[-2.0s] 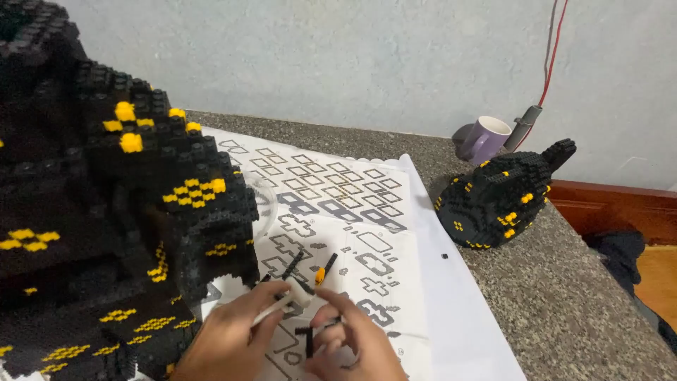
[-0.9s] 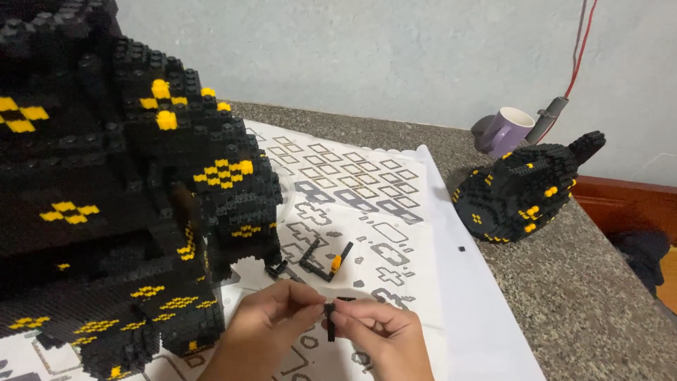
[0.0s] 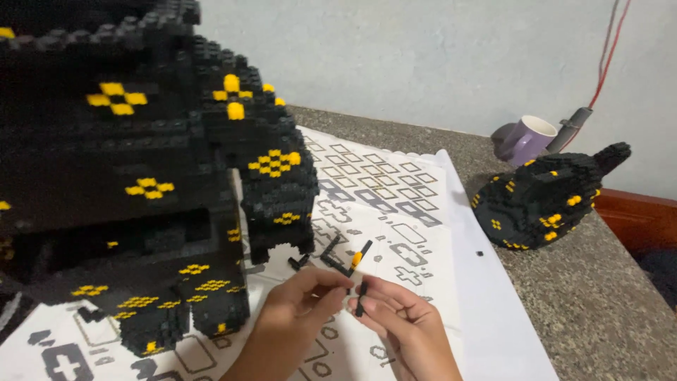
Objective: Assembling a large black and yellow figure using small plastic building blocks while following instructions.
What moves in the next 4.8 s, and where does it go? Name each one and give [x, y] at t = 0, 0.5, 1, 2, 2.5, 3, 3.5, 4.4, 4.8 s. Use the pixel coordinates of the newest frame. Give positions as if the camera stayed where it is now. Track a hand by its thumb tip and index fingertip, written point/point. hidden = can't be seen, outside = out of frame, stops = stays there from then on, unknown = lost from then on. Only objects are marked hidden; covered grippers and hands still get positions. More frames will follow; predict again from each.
small black brick assembly: [361, 297] [359, 303] [361, 305] [361, 306] [361, 306] [360, 306] [359, 306] [354, 305] [346, 316]
left hand: [340, 291]/[350, 287] [348, 299]/[356, 292] [348, 301]/[355, 297] [348, 303]/[352, 299] [349, 303]/[354, 298] [347, 302]/[352, 299] [343, 302]/[351, 302] [345, 304]/[349, 301] [329, 285]/[334, 286]
right hand: [365, 305]/[364, 281] [366, 306]/[365, 285] [367, 310]/[368, 288] [369, 312]/[368, 288] [370, 313]/[370, 288] [368, 313]/[368, 287] [369, 313]/[370, 285] [352, 325]/[355, 288] [338, 338]/[345, 301]

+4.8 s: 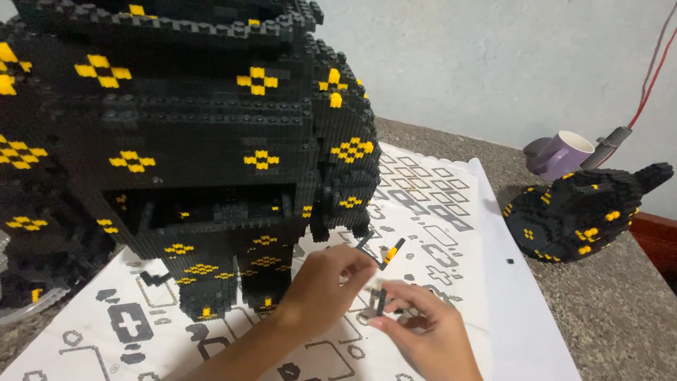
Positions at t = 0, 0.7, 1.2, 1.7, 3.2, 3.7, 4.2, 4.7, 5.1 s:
small black brick assembly: [381, 302] [375, 312] [379, 312] [380, 312] [388, 310] [385, 312] [395, 315] stops
white plastic brick tool: hidden [369, 265] [394, 289] [394, 289] [392, 280] [384, 283] [366, 290] [372, 290] [374, 290]
left hand: [371, 269]/[374, 272] [354, 271]/[357, 275] [385, 290]/[378, 299] [383, 291]/[375, 301] [379, 283]/[370, 292] [372, 295]/[356, 298] [356, 280]/[359, 285] [364, 284]/[364, 283] [369, 281]/[370, 277]
right hand: [373, 321]/[381, 287] [368, 334]/[375, 296] [370, 328]/[382, 286] [371, 328]/[382, 292] [371, 330]/[391, 272] [372, 329]/[387, 273] [514, 261]/[516, 246] [512, 275]/[500, 261] [501, 273]/[495, 259]

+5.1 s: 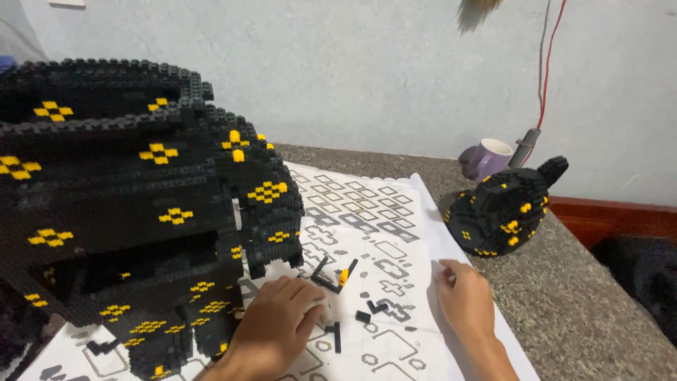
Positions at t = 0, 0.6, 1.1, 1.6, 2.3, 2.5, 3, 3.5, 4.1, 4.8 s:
small black brick assembly: [336, 336] [336, 336] [336, 336] [336, 336] [336, 336] [336, 336] [339, 330] [344, 329] [339, 334] [337, 317]
white plastic brick tool: [324, 315] [281, 316] [242, 316] stops
tiny black brick: [442, 271] [393, 267] [365, 278] [333, 291] [328, 296] [326, 294] [324, 293] [332, 302] hidden hidden
left hand: [320, 308]/[322, 303] [325, 311]/[330, 300] [353, 331]/[354, 322] [323, 301]/[331, 294] [322, 302]/[327, 294] [320, 299]/[325, 292] [317, 298]/[324, 293] [327, 308]/[334, 301] [337, 325]/[344, 318] [334, 315]/[338, 308]
right hand: [444, 277]/[439, 265] [398, 272]/[390, 271] [351, 325]/[352, 335] [321, 359]/[325, 319] [332, 338]/[336, 305] [322, 341]/[324, 302] [330, 349]/[334, 301] [332, 343]/[342, 298] [331, 346]/[357, 339] [343, 327]/[338, 297]

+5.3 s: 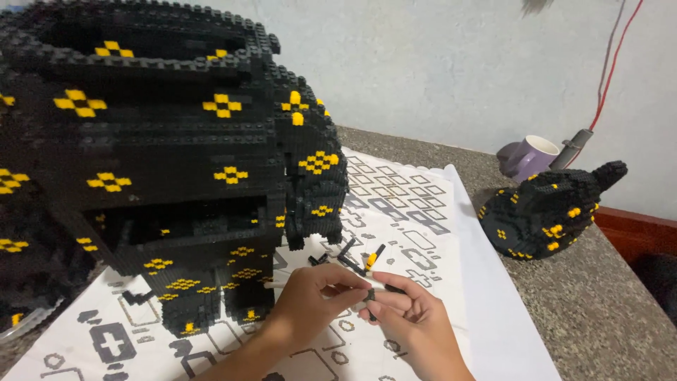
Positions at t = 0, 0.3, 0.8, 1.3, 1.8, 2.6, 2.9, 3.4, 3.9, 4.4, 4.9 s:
small black brick assembly: [370, 301] [368, 302] [369, 304] [369, 305] [368, 306] [365, 314] [365, 315] [362, 323] [363, 321] [367, 322] [368, 324]
white plastic brick tool: [273, 285] hidden hidden hidden hidden hidden hidden [351, 290] [373, 296] [366, 303] [376, 307]
left hand: [364, 292]/[370, 289] [365, 291]/[367, 288] [366, 294]/[364, 293] [364, 294]/[363, 292] [365, 296]/[363, 296] [365, 302]/[366, 290] [363, 292]/[365, 287] [324, 289]/[335, 289] [366, 298]/[361, 312] [358, 307]/[361, 309] [377, 305]/[358, 326]
right hand: [372, 307]/[371, 279] [371, 307]/[370, 279] [372, 308]/[371, 280] [375, 308]/[372, 279] [374, 310]/[372, 280] [368, 313]/[370, 282] [368, 315]/[365, 289] [363, 327]/[362, 303] [360, 331]/[366, 311] [362, 331]/[364, 292] [361, 332]/[364, 298]

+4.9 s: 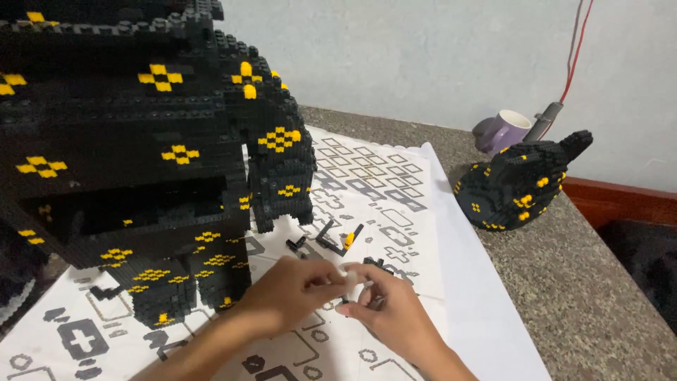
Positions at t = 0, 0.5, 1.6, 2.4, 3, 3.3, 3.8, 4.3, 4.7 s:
small black brick assembly: [345, 301] [342, 297] [342, 296] [345, 299] [345, 294] [348, 290] [340, 276] stops
left hand: [352, 281]/[334, 303] [347, 279]/[333, 296] [335, 278]/[329, 290] [341, 287]/[330, 297] [334, 272]/[335, 280] [340, 285]/[343, 283] [333, 267]/[336, 264] stops
right hand: [340, 309]/[342, 276] [339, 309]/[344, 277] [340, 309]/[340, 279] [339, 309]/[340, 275] [342, 299]/[350, 260] [344, 296]/[353, 255] [347, 285]/[342, 265] [352, 282]/[345, 266] [351, 281]/[345, 265]

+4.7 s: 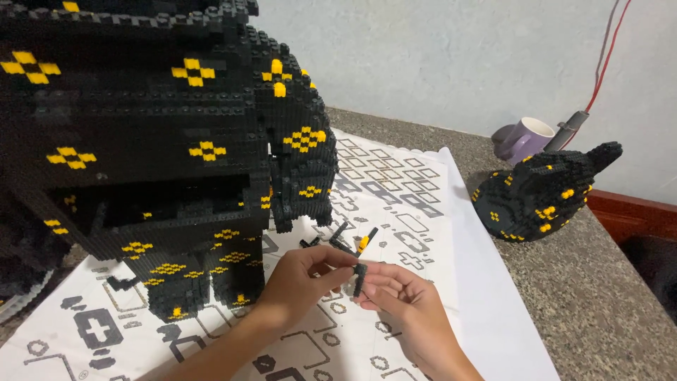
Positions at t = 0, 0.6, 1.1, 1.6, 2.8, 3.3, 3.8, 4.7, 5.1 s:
small black brick assembly: [359, 279] [361, 277] [361, 276] [362, 277] [360, 278] [363, 285] [364, 281] [362, 278] [352, 265]
left hand: [351, 271]/[357, 268] [352, 272]/[357, 265] [351, 273]/[357, 262] [350, 273]/[357, 264] [353, 272]/[356, 268] [355, 276]/[360, 273] [354, 273]/[359, 265] [352, 272]/[357, 264] [343, 262]/[349, 255]
right hand: [366, 285]/[360, 269] [369, 283]/[362, 267] [370, 284]/[363, 267] [370, 284]/[366, 266] [371, 287]/[365, 269] [445, 243]/[459, 228] [444, 245]/[446, 225] [446, 242]/[441, 220] [446, 244]/[440, 222]

